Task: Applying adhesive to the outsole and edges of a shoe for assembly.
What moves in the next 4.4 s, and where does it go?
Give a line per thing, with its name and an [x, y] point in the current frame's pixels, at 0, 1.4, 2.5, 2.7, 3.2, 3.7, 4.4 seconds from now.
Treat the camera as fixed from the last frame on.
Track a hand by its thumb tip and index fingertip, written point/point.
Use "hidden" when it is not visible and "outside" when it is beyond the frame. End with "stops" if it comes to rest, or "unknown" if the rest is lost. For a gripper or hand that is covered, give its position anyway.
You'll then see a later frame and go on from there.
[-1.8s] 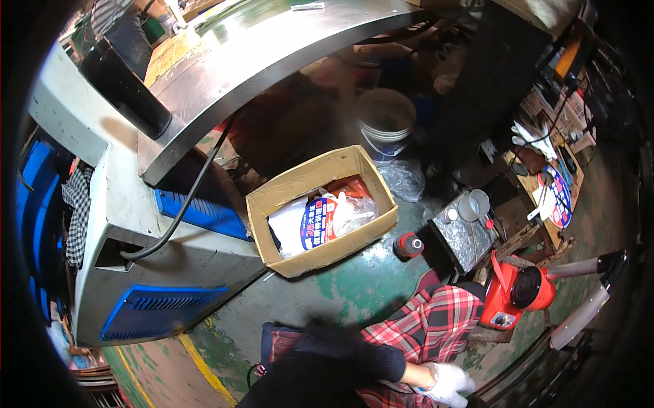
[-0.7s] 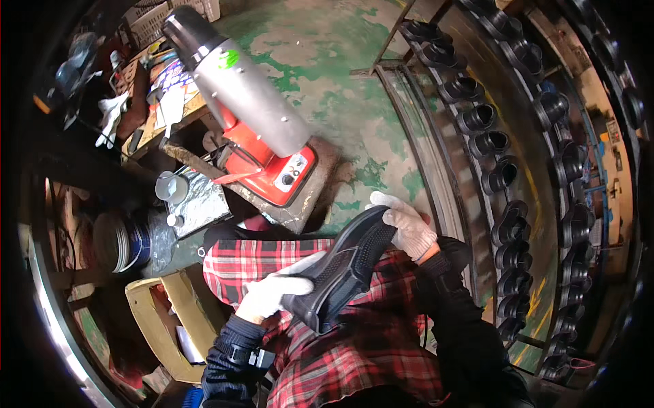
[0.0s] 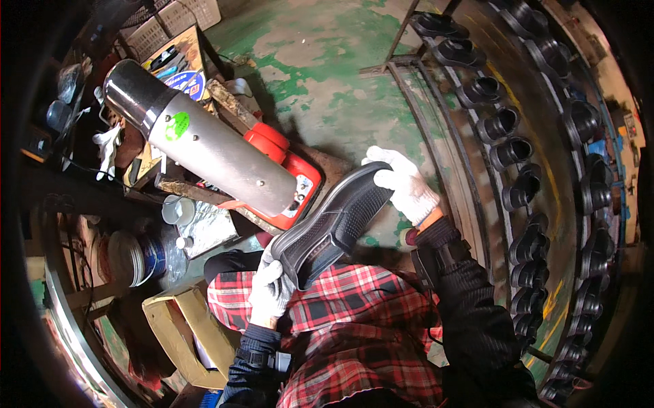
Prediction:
black slip-on shoe: [332, 222] [336, 244] [316, 246] [316, 277] [307, 306] [300, 316] [300, 321]
left hand: [279, 266]/[282, 237] [275, 278]/[307, 270] [275, 303]/[305, 282] [249, 314]/[285, 293] [249, 342]/[269, 315] [226, 339]/[258, 317] [247, 376]/[242, 363]
right hand: [377, 177]/[369, 153] [392, 175]/[380, 179] [335, 163]/[322, 159] [347, 209]/[335, 200] [343, 254]/[333, 229] [343, 275]/[335, 241] [338, 304]/[334, 251]

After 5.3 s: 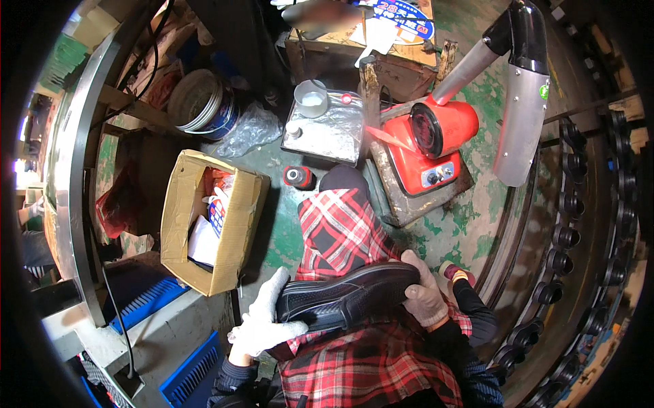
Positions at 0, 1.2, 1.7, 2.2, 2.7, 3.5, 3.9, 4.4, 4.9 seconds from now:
black slip-on shoe: [347, 296] [343, 279] [337, 277] [345, 257] [350, 264] [335, 275] stops
wooden stick with white cloth tip: hidden hidden hidden hidden hidden [339, 82] [381, 183] [276, 178] [279, 188]
left hand: [310, 332]/[278, 271] [298, 295]/[295, 249] [300, 251]/[300, 220] [371, 53]/[363, 50] [357, 66]/[347, 57] [329, 112]/[328, 97] [360, 232]/[359, 221] [267, 194]/[264, 189] [269, 197]/[266, 199]
right hand: [411, 293]/[406, 253] [395, 281]/[390, 255] [394, 278]/[389, 250] [402, 279]/[400, 255] [403, 277]/[403, 253] [415, 247]/[422, 222] [353, 200]/[339, 189] [320, 218]/[319, 194] [321, 226]/[318, 207]

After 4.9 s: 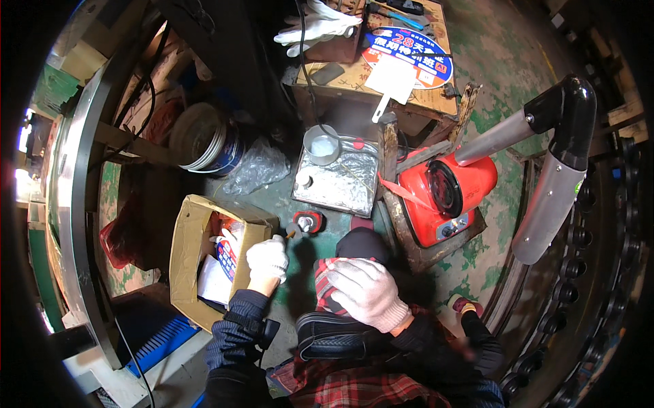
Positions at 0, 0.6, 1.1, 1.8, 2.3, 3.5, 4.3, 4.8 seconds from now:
wooden stick with white cloth tip: [289, 237] hidden hidden hidden hidden hidden [286, 224] [394, 274]
small dark grey sandpaper piece: hidden hidden hidden hidden hidden hidden [269, 231] [365, 284]
left hand: [280, 246]/[276, 248] [297, 233]/[296, 233] [303, 234]/[302, 234] [295, 231]/[294, 230] [293, 231]/[292, 230] [288, 232]/[287, 230] [271, 239]/[264, 241] [359, 298]/[358, 298]
right hand: [337, 293]/[333, 275] [338, 294]/[330, 275] [342, 295]/[333, 274] [342, 295]/[332, 274] [342, 295]/[331, 275] [341, 293]/[331, 277] [343, 296]/[334, 281] [388, 295]/[377, 281]

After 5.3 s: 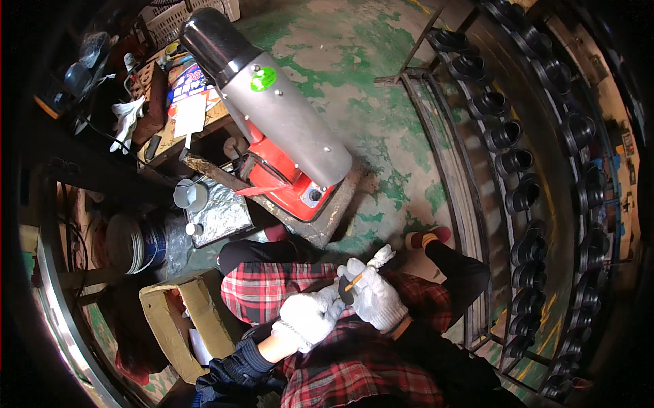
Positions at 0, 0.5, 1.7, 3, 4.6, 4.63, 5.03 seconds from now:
black slip-on shoe: [332, 337] [332, 337] [293, 322] [297, 330] [306, 324] [305, 324] [330, 342]
wooden stick with white cloth tip: [364, 273] [369, 260] [420, 234] hidden [376, 264] [371, 265] [364, 268]
small dark grey sandpaper piece: [345, 291] [357, 276] hidden hidden [364, 269] [359, 271] [356, 282]
left hand: [342, 303]/[343, 289] [354, 294]/[353, 291] [361, 312]/[355, 283] [122, 199]/[113, 190] [251, 336]/[244, 328] [253, 338]/[249, 329] [293, 380]/[286, 354]
right hand: [366, 265]/[345, 260] [355, 287]/[339, 283] [426, 207]/[412, 209] [417, 207]/[420, 211] [366, 267]/[362, 264] [361, 267]/[357, 265] [361, 275]/[354, 276]

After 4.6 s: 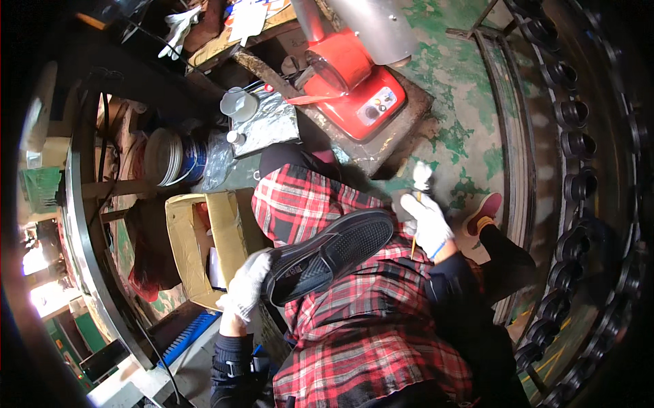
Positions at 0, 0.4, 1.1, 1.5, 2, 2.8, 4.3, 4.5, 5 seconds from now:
black slip-on shoe: [329, 255] [350, 283] [377, 286] [384, 292] [384, 270] [369, 236] [378, 267] [367, 266] [355, 266]
wooden stick with white cloth tip: [418, 204] [409, 206] [458, 219] [472, 228] [462, 219] [480, 223] [441, 239] [449, 241] [410, 243]
small dark grey sandpaper piece: [403, 207] [397, 219] [443, 230] [451, 240] [454, 238] [459, 234] [424, 246] [432, 247] [412, 237]
left hand: [267, 256]/[266, 248] [295, 315]/[298, 283] [309, 296]/[321, 294] [326, 294]/[355, 284] [338, 302]/[354, 260] [313, 270]/[317, 259] [368, 274]/[371, 270] [365, 265]/[373, 264] [344, 264]/[352, 275]
right hand: [406, 203]/[402, 200] [404, 212]/[397, 213] [445, 234]/[440, 229] [452, 242]/[449, 236] [451, 214]/[448, 215] [467, 226]/[463, 229] [430, 242]/[425, 241] [436, 244]/[430, 241] [399, 256]/[399, 247]

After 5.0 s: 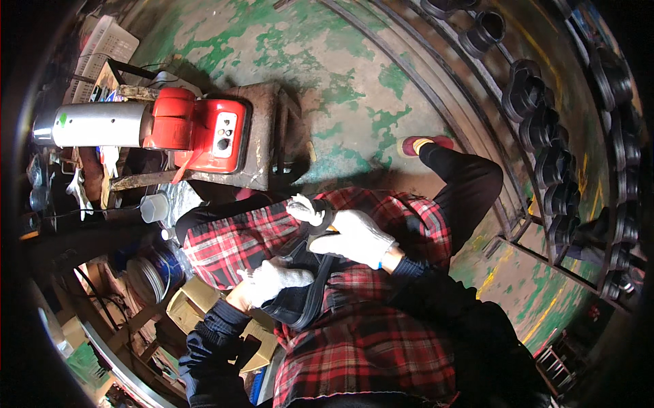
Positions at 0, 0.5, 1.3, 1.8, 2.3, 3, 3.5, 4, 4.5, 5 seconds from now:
black slip-on shoe: [307, 270] [309, 266] [335, 259] [293, 271] [280, 293] [289, 299] [295, 303] [294, 306] [288, 302] [286, 303]
wooden stick with white cloth tip: [325, 224] [333, 214] [358, 207] [372, 186] [294, 266] [301, 268] [304, 285] [306, 293] [310, 274] [300, 284]
small dark grey sandpaper piece: [323, 217] [331, 210] [351, 207] [361, 205] [286, 265] [295, 265] [300, 284] [302, 293] [311, 277] [296, 283]
left hand: [288, 277]/[305, 281] [293, 287]/[311, 283] [314, 285]/[318, 287] [284, 305]/[294, 296] [283, 330]/[279, 299] [283, 329]/[290, 310] [288, 331]/[291, 308] [289, 334]/[293, 315] [285, 332]/[286, 307] [291, 343]/[290, 305]
right hand: [318, 244]/[321, 233] [318, 239]/[317, 225] [353, 223]/[353, 223] [362, 202]/[360, 200] [282, 289]/[280, 272] [287, 290]/[297, 275] [289, 301]/[299, 287] [301, 306]/[311, 289] [293, 303]/[299, 284] [290, 305]/[296, 287]

